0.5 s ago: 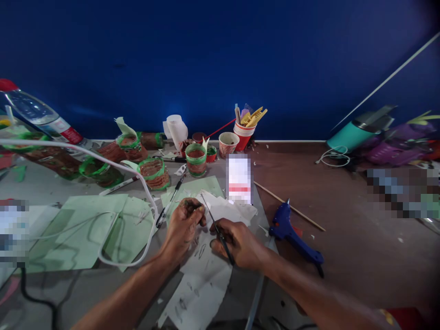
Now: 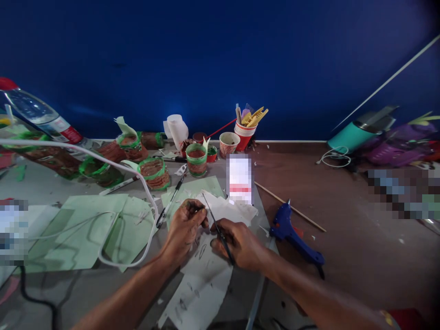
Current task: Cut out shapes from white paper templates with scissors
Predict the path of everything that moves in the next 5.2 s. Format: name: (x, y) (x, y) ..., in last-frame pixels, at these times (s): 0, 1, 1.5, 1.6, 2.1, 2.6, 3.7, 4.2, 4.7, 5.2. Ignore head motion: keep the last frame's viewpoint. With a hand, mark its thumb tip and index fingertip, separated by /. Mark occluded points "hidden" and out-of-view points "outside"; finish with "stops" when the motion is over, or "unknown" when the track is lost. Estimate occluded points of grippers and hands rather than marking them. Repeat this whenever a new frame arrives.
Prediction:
left hand: (208, 210)/(201, 209) (205, 208)/(197, 203) (205, 206)/(203, 210) (207, 208)/(204, 214) (208, 209)/(205, 218) (209, 209)/(206, 220) (206, 209)/(202, 212) (205, 208)/(199, 203) (208, 210)/(202, 209) (210, 214)/(206, 213)

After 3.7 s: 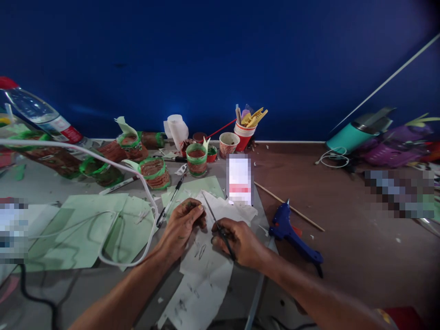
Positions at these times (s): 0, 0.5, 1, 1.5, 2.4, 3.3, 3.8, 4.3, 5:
left hand: (206, 208)/(202, 211) (205, 207)/(199, 203) (208, 209)/(202, 209) (210, 213)/(206, 213) (211, 213)/(207, 219) (213, 212)/(208, 217) (211, 211)/(206, 216) (207, 212)/(203, 212) (206, 209)/(203, 212)

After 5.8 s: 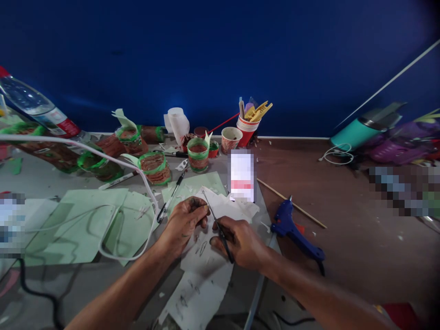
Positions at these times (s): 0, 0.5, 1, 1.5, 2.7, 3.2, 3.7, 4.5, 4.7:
left hand: (210, 207)/(206, 209) (208, 206)/(205, 205) (205, 199)/(195, 193) (211, 204)/(208, 210) (209, 206)/(205, 215) (206, 201)/(206, 209) (212, 205)/(207, 213) (206, 207)/(205, 214) (205, 205)/(203, 214)

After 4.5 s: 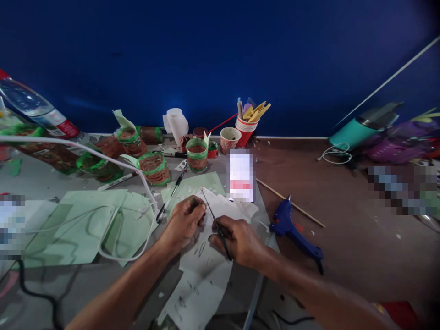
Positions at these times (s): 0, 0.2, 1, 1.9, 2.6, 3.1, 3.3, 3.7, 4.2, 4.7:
black-handled scissors: (217, 224) (217, 224) (216, 224) (221, 225) (226, 219) (222, 219) (222, 221) (221, 220) (221, 221) (224, 218)
tiny white paper cutout: (205, 204) (204, 205) (203, 203) (201, 201) (215, 266) (105, 217) hidden hidden hidden hidden
left hand: (205, 207)/(203, 214) (204, 205)/(202, 214) (202, 204)/(201, 212) (204, 199)/(203, 209) (215, 269)/(213, 280) (105, 215)/(106, 216) (127, 204)/(129, 204) (131, 205)/(133, 211) (124, 200)/(132, 205) (171, 305)/(176, 317)
right hand: (213, 240)/(216, 237) (211, 239)/(216, 237) (212, 239)/(216, 238) (210, 238)/(215, 233) (219, 227)/(220, 232) (217, 228)/(217, 231) (216, 229)/(218, 232) (215, 231)/(217, 232) (214, 232)/(217, 232) (217, 227)/(218, 229)

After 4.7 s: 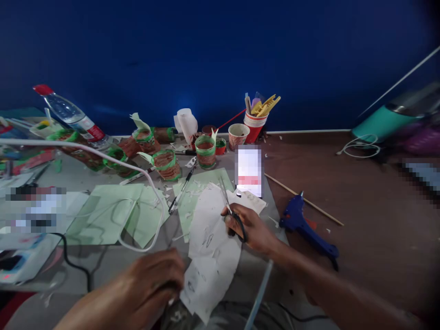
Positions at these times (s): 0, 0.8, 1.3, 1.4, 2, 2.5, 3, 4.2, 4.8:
black-handled scissors: (230, 210) (234, 207) (235, 207) (235, 207) (236, 208) (258, 195) (254, 199) (245, 201) (242, 200)
left hand: (180, 282)/(185, 293) (207, 206)/(215, 203) (208, 226)/(210, 227) (209, 226)/(212, 229) (212, 247)/(217, 250) (203, 198)/(207, 195) (205, 197)/(210, 193) (200, 191)/(203, 188) (204, 199)/(207, 199)
right hand: (223, 217)/(225, 221) (230, 213)/(227, 218) (230, 212)/(227, 217) (230, 212)/(228, 218) (231, 210)/(230, 218) (263, 203)/(246, 200) (259, 208)/(243, 203) (247, 215)/(235, 209) (244, 215)/(233, 210)

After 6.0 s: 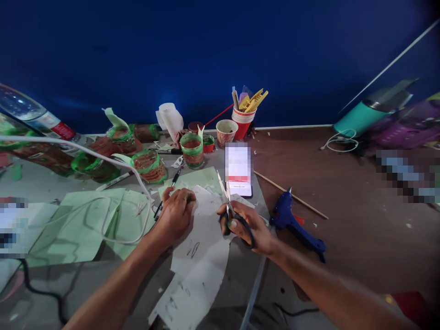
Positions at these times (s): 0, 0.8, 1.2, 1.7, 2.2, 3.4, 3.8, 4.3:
black-handled scissors: (230, 206) (227, 206) (228, 210) (227, 210) (226, 210) (229, 212) (227, 213) (220, 217)
small white paper scrap: hidden hidden hidden hidden hidden (203, 194) (205, 196) (206, 204)
left hand: (190, 201)/(194, 201) (194, 208)/(197, 207) (192, 199)/(194, 198) (194, 199)/(191, 193) (191, 197)/(194, 195) (202, 197)/(205, 197) (200, 196)/(195, 187) (204, 199)/(198, 197)
right hand: (231, 223)/(220, 215) (226, 224)/(219, 217) (226, 228)/(219, 217) (225, 229)/(218, 218) (224, 229)/(218, 218) (226, 232)/(221, 221) (226, 230)/(218, 221) (215, 233)/(214, 224)

